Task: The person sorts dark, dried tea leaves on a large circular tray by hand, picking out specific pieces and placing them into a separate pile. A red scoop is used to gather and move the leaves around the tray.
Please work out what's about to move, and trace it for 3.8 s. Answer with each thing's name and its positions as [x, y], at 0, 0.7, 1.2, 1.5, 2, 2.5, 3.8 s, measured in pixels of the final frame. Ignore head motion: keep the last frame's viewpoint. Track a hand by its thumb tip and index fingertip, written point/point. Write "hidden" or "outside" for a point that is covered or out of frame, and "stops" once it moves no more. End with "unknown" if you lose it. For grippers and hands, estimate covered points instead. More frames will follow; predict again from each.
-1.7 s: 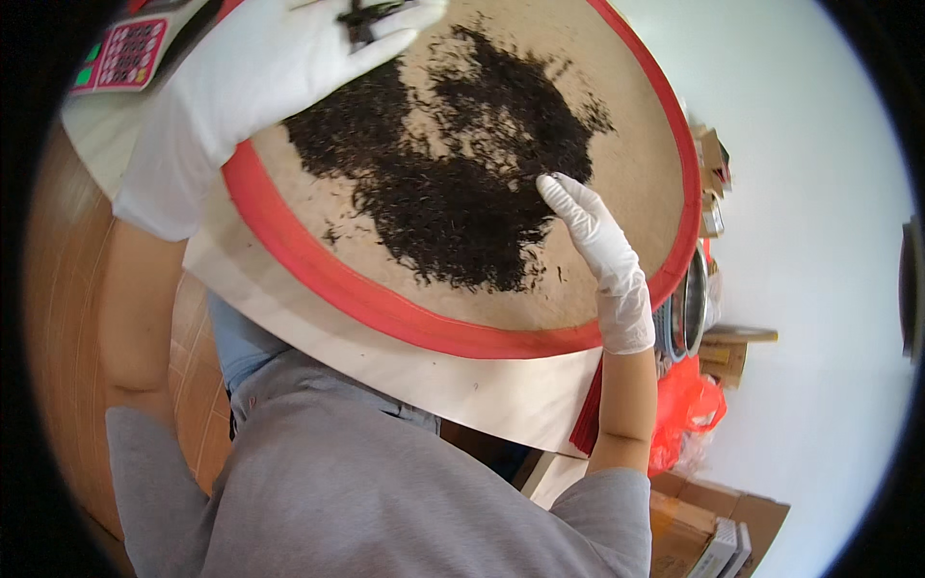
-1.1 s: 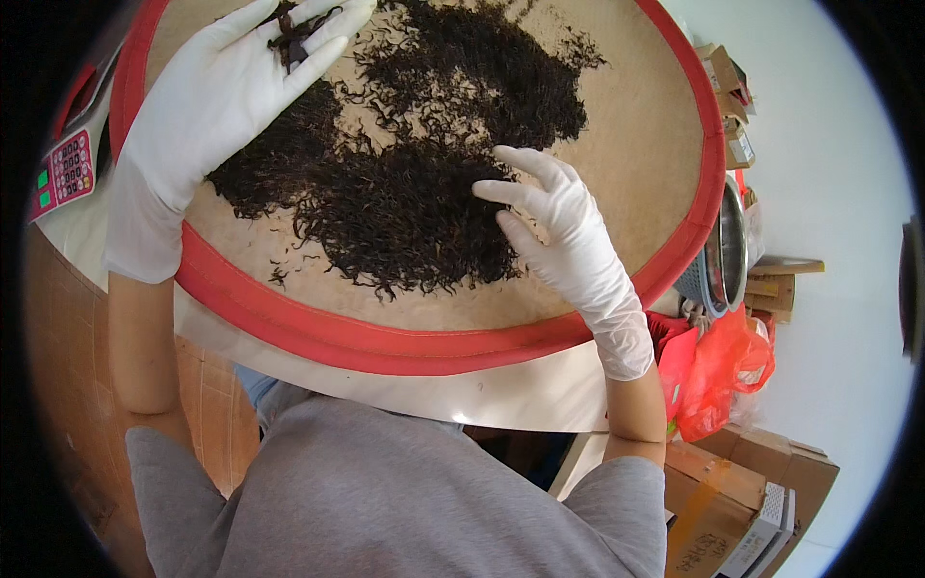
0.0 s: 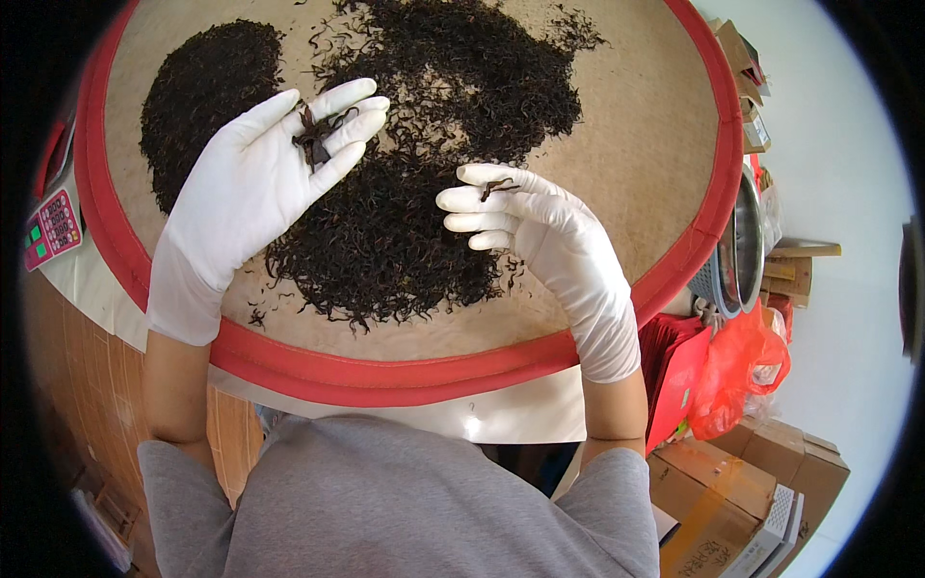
bunch of picked tea stems: [315, 136] [300, 129] [293, 122] [286, 122] [291, 121] [288, 124] [383, 222]
heap of dark dried tea leaves: [387, 243] [373, 245] [357, 247] [366, 242] [363, 241] [400, 238] [400, 238]
left hand: [295, 94]/[362, 88] [280, 89]/[344, 77] [272, 86]/[339, 68] [263, 87]/[334, 66] [269, 88]/[334, 67] [265, 89]/[333, 69] [369, 162]/[432, 188]
right hand: [515, 186]/[468, 171] [433, 253]/[429, 166] [430, 265]/[398, 236] [448, 247]/[420, 228] [412, 295]/[409, 275] [462, 217]/[463, 219] [432, 241]/[435, 215]

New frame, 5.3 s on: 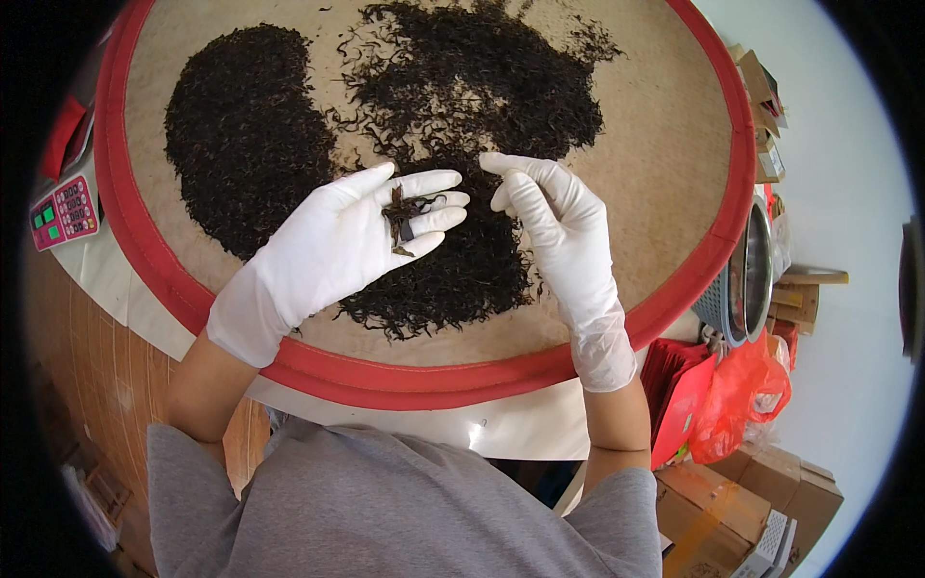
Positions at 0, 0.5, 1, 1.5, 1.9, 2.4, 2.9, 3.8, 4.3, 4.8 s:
bunch of picked tea stems: [402, 215] [363, 176] [353, 168] [338, 158] [334, 150] [320, 141] [292, 123] [744, 203] hidden hidden
heap of dark dried tea leaves: [441, 267] [441, 267] [441, 267] [441, 267] [418, 248] [409, 247] [391, 256] stops
left hand: [388, 161]/[454, 184] [349, 134]/[407, 132] [331, 130]/[393, 124] [322, 123]/[375, 110] [318, 118]/[369, 104] [302, 113]/[354, 95] [279, 97]/[325, 81] [759, 184]/[759, 205] [750, 227]/[770, 202] unknown
right hand: [506, 182]/[493, 164] [516, 192]/[517, 173] [519, 188]/[507, 174] [547, 208]/[517, 188] [512, 244]/[501, 241] [532, 230]/[514, 211] [456, 322]/[444, 311] [437, 318]/[441, 318] [437, 312]/[439, 309] [482, 318]/[475, 311]

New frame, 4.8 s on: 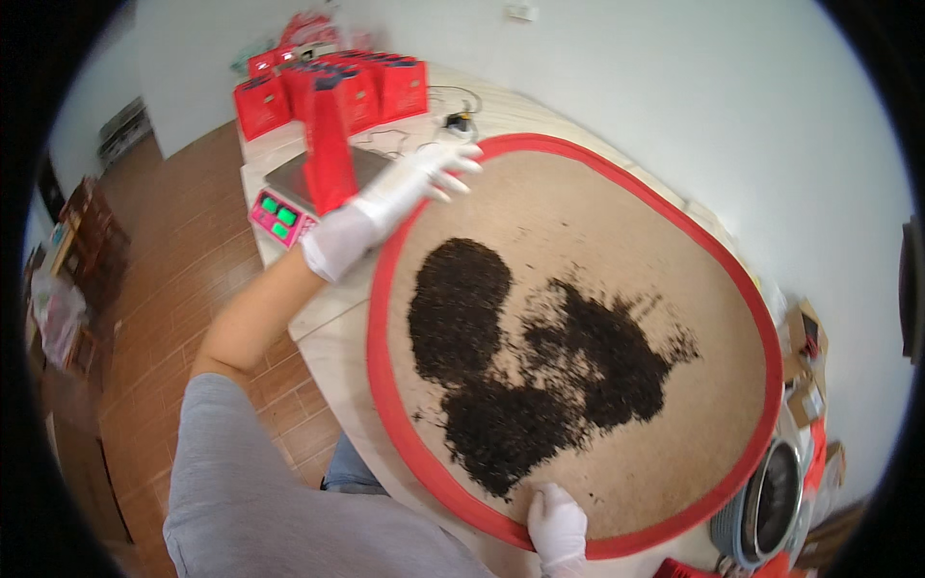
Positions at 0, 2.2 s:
heap of dark dried tea leaves: [503, 426] [532, 431]
right hand: [540, 495]/[537, 491] [559, 401]/[564, 375]

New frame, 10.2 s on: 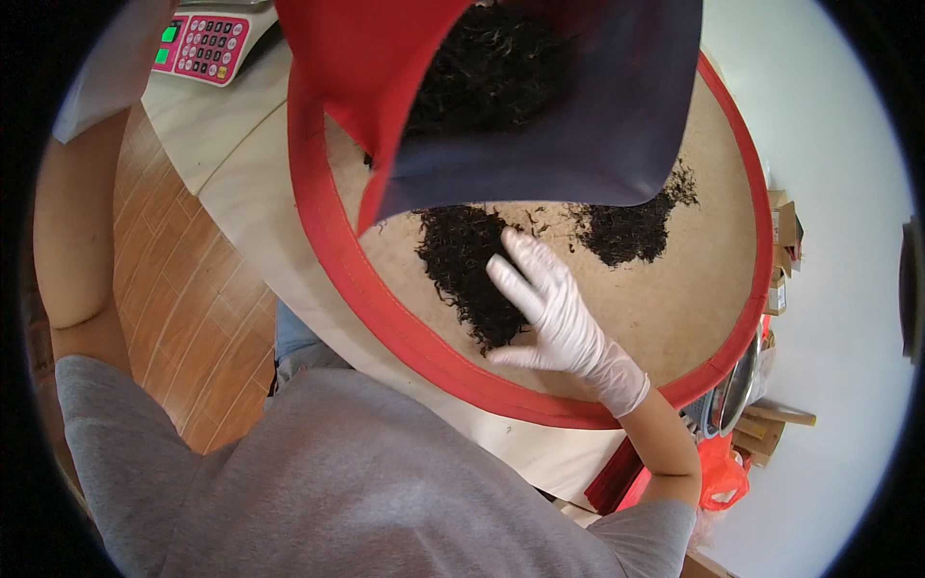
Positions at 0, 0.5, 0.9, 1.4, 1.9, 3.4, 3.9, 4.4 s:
red tea pouch with dark lining: hidden [451, 92] [480, 64] [514, 72] [521, 93] hidden hidden [461, 59]
heap of dark dried tea leaves: [470, 272] [465, 272] [494, 277] [775, 166] hidden [457, 288] [434, 274] [452, 265]
right hand: [487, 353]/[483, 261] [433, 308]/[419, 240] [502, 246]/[497, 225] [831, 156]/[795, 108] [705, 19]/outside [504, 338]/[501, 317] [439, 274]/[457, 214] [435, 236]/[444, 231]

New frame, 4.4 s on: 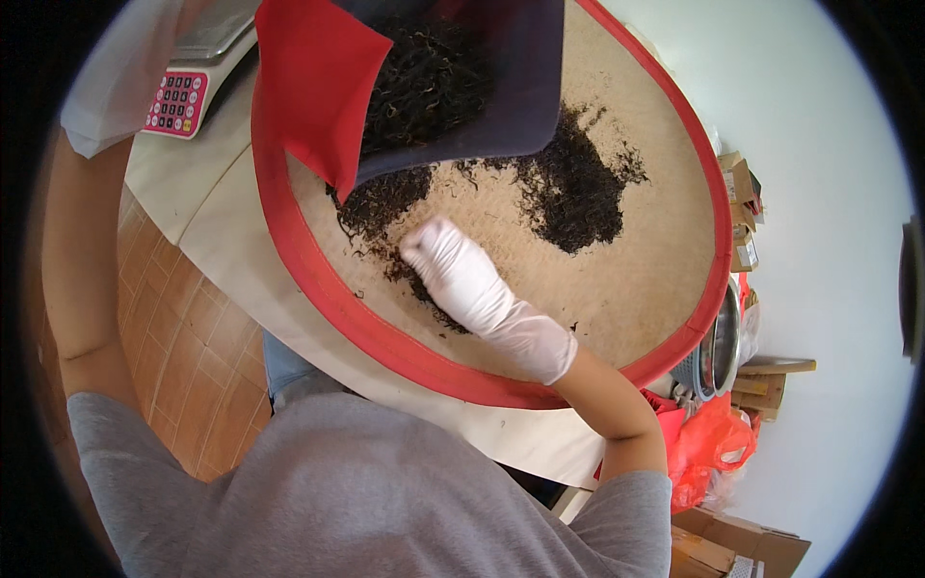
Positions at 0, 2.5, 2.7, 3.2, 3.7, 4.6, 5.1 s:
red tea pouch with dark lining: [405, 87] hidden [207, 6] stops
heap of dark dried tea leaves: [571, 188] [518, 189] [511, 206] [525, 221] [514, 237] [524, 249] [546, 253]
right hand: [402, 250]/[410, 246] [560, 187]/[568, 164] [638, 173]/[650, 161] [568, 169]/[569, 143] [601, 237]/[598, 227] [553, 278]/[560, 270] [582, 252]/[573, 249]

